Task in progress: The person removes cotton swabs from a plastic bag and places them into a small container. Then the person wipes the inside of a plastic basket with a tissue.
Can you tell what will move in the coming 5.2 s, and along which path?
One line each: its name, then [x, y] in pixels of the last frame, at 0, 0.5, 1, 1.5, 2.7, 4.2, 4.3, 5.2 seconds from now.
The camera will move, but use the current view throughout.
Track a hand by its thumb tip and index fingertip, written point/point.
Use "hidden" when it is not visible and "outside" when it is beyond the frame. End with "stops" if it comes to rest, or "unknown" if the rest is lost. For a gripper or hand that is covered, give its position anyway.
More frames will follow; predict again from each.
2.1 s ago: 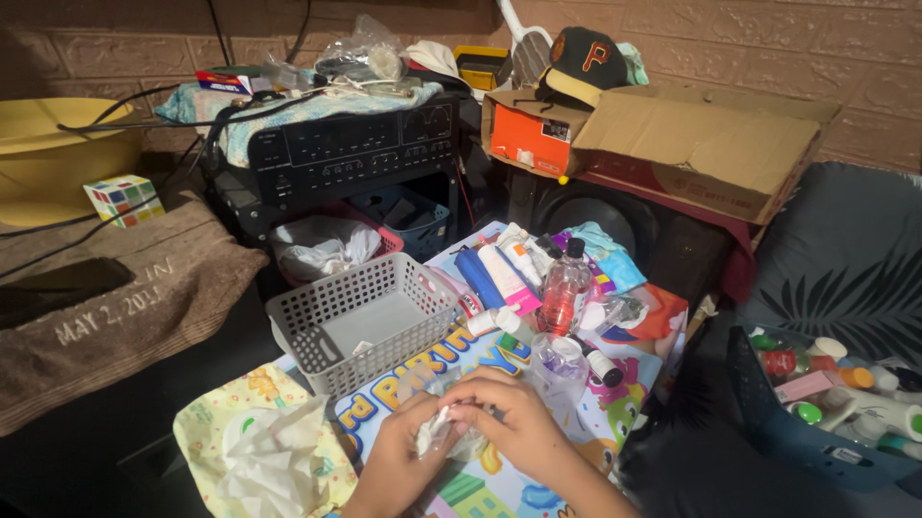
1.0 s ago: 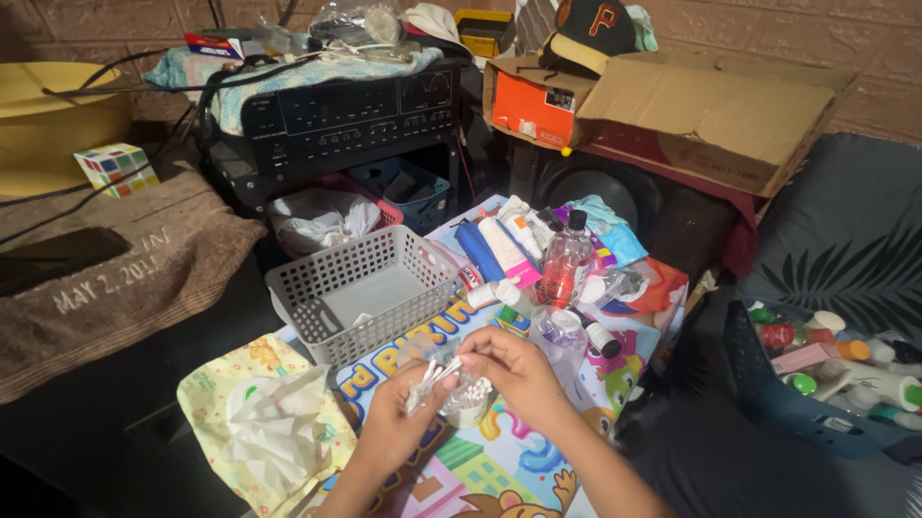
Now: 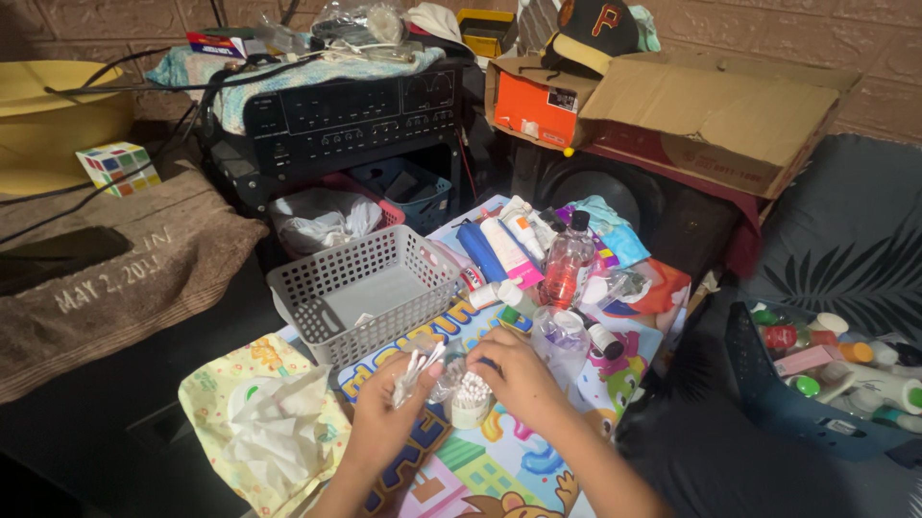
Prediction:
clear plastic swab bag: [415, 376] [420, 380] [425, 384] [418, 379] [423, 383] [427, 390] [428, 391] [419, 387]
white cotton swab: hidden hidden [457, 360] [480, 346] hidden hidden hidden hidden
left hand: [436, 371]/[438, 366] [442, 378]/[444, 380] [449, 385]/[444, 385] [439, 372]/[436, 374] [449, 379]/[447, 381] [456, 391]/[458, 381] [459, 392]/[458, 383] [447, 381]/[444, 383]
right hand: [476, 369]/[475, 363] [482, 347]/[478, 341] [484, 347]/[479, 339] [505, 335]/[505, 327] [460, 367]/[455, 361] [452, 375]/[442, 359] [451, 374]/[444, 366] [464, 377]/[466, 370]

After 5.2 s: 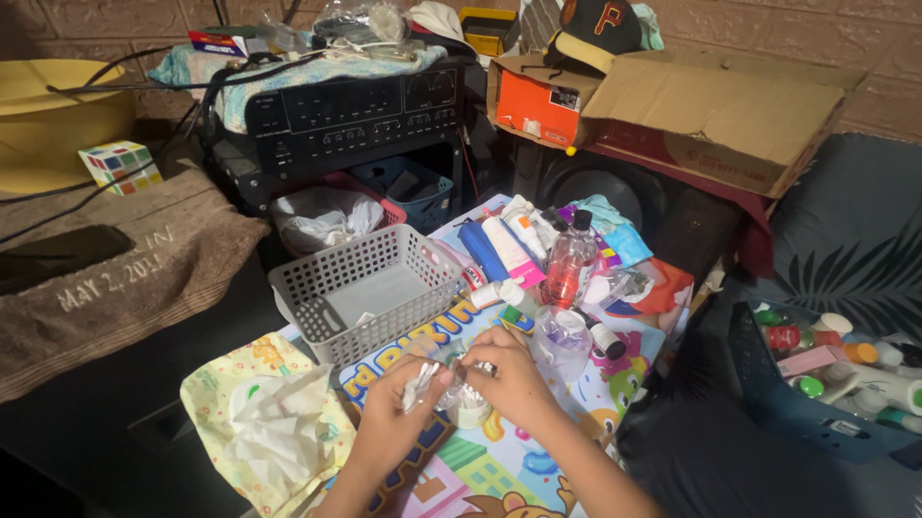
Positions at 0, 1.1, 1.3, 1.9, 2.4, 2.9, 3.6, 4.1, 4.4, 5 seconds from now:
white cotton swab: hidden hidden [445, 377] [477, 343] [468, 375] hidden hidden hidden hidden hidden
left hand: [448, 379]/[445, 381] [454, 392]/[453, 382] [456, 386]/[448, 387] [449, 381]/[447, 383] [448, 378]/[446, 381] [446, 378]/[442, 381] [446, 379]/[445, 381] [461, 397]/[461, 366] [462, 393]/[455, 389] [450, 386]/[444, 371]
right hand: [465, 376]/[468, 369] [450, 381]/[449, 372] [462, 370]/[461, 365] [506, 329]/[502, 323] [471, 366]/[465, 360] [499, 356]/[491, 342] [483, 376]/[463, 370] [451, 385]/[446, 371] [464, 375]/[461, 367] [489, 355]/[485, 351]

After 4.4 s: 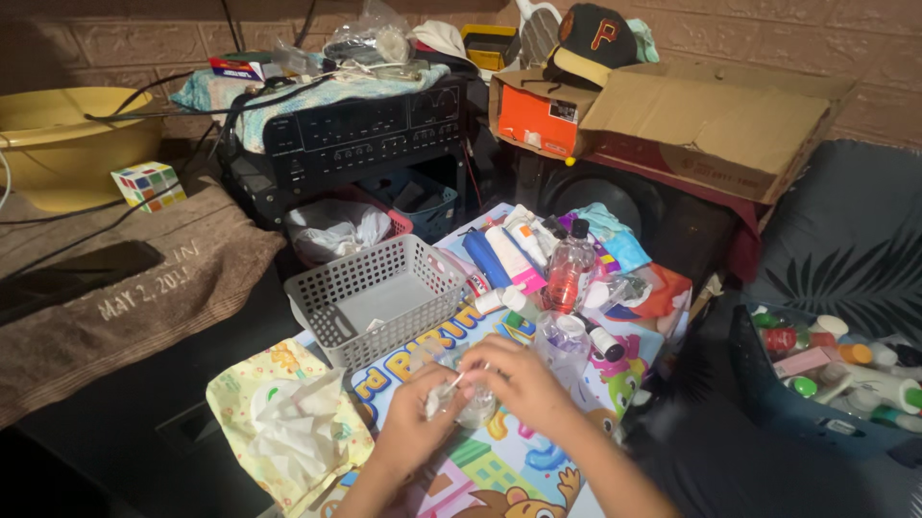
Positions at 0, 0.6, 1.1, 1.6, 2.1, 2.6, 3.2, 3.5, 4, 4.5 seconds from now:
clear plastic swab bag: [442, 397] [429, 386] [435, 370] [564, 319] [566, 326] [563, 328] hidden hidden hidden hidden
left hand: [469, 395]/[463, 391] [458, 388]/[452, 374] [442, 370]/[429, 364] [571, 349]/[545, 317] [577, 369]/[559, 331] [581, 368]/[559, 350] [549, 363]/[542, 327] [471, 383]/[404, 326] [450, 385]/[408, 341] [471, 400]/[461, 370]
right hand: [471, 377]/[468, 370] [494, 359]/[490, 356] [476, 380]/[466, 351] [582, 328]/[581, 310] [569, 343]/[567, 342] [567, 344]/[567, 339] [551, 325]/[545, 312] [509, 410]/[501, 359] [490, 407]/[495, 378] [486, 398]/[484, 372]

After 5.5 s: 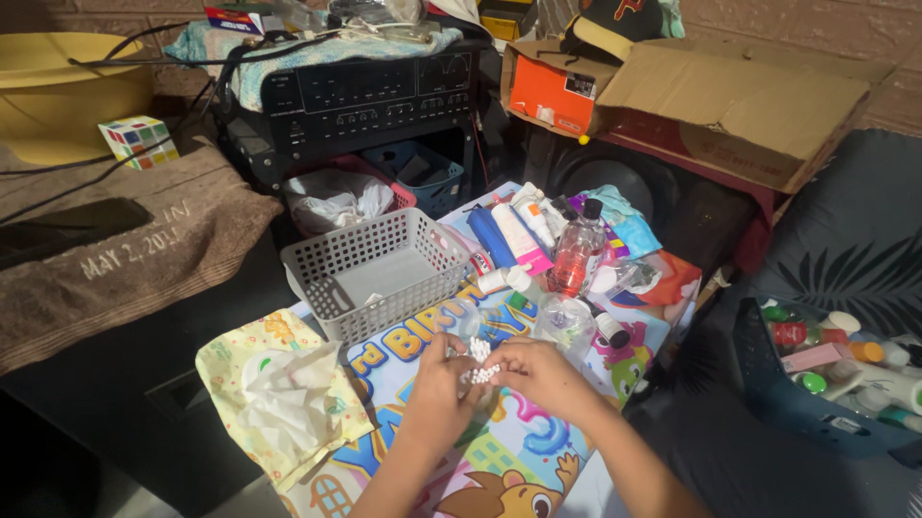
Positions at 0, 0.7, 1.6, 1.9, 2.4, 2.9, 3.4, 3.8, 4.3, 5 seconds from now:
small round cotton swab container: [480, 380] [479, 396] stops
left hand: [487, 387]/[482, 365] [482, 379]/[479, 368] [481, 398]/[470, 364] [484, 425]/[474, 360] [478, 394]/[467, 358] [471, 407]/[469, 367] [482, 399]/[480, 393] [469, 405]/[477, 388] [477, 390]/[475, 377] [467, 387]/[470, 376]
right hand: [491, 377]/[485, 370] [499, 382]/[494, 375] [483, 393]/[479, 365] [498, 411]/[483, 369] [501, 374]/[495, 359] [499, 392]/[497, 371] [494, 384]/[492, 375] [495, 385]/[495, 375] [495, 384]/[493, 375] [486, 394]/[487, 379]

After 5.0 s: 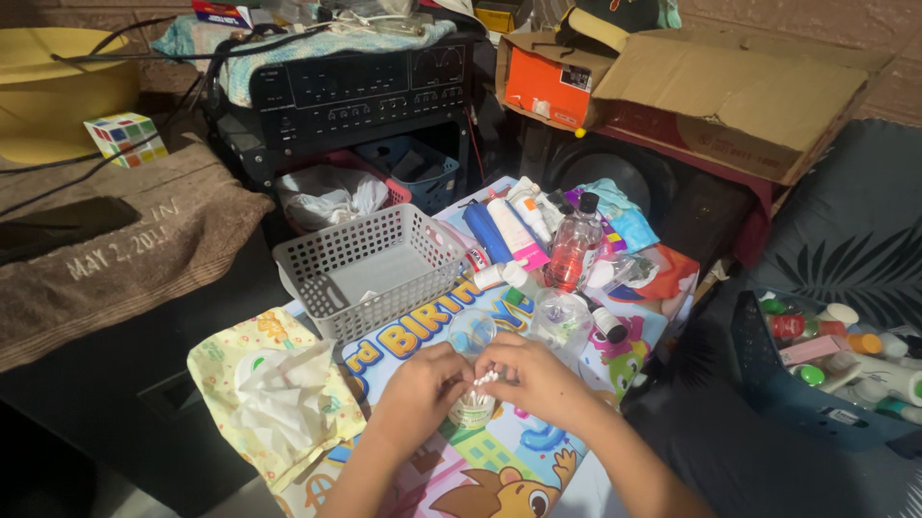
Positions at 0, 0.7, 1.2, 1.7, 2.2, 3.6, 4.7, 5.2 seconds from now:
left hand: [464, 385]/[467, 374] [471, 385]/[470, 364] [477, 380]/[472, 374] [459, 405]/[460, 377] [461, 385]/[466, 375] [473, 391]/[473, 382] [461, 403]/[466, 391] [464, 391]/[463, 382]
right hand: [483, 392]/[484, 377] [490, 381]/[489, 369] [486, 384]/[492, 378] [487, 397]/[484, 370] [481, 391]/[480, 378] [485, 398]/[484, 386] [496, 411]/[487, 397] [498, 401]/[486, 390]

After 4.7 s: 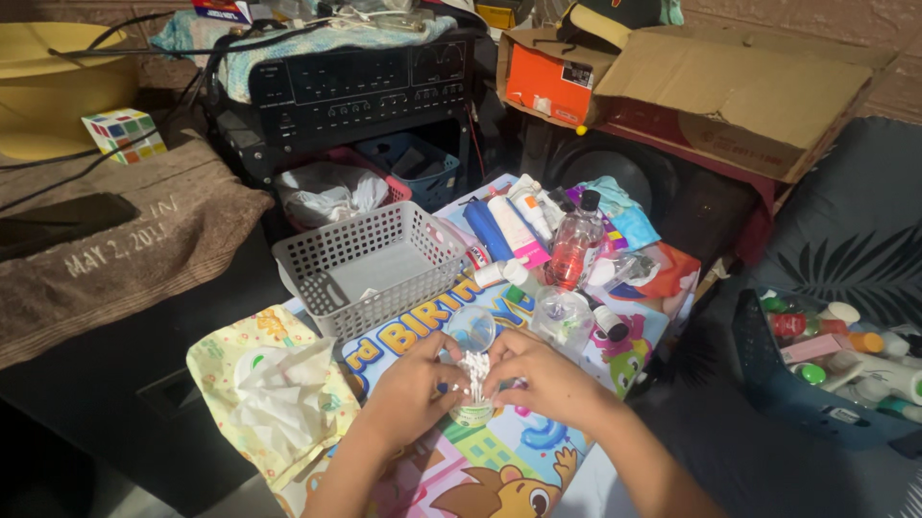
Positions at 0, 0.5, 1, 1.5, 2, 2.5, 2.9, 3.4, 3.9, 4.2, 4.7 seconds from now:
left hand: [463, 401]/[467, 389] [465, 389]/[464, 380] [472, 412]/[475, 383] [477, 400]/[476, 392] [477, 382]/[474, 369] [469, 420]/[460, 345] [476, 406]/[464, 352] [475, 375]/[461, 355] [500, 408]/[460, 341] [485, 390]/[459, 353] [469, 368]/[462, 348]
right hand: [498, 410]/[489, 395] [499, 399]/[487, 388] [496, 387]/[489, 377] [496, 389]/[492, 380] [493, 386]/[490, 378] [493, 409]/[485, 355] [489, 387]/[487, 362] [487, 383]/[486, 365] [492, 362]/[490, 358] [494, 363]/[492, 357] [502, 385]/[511, 378]

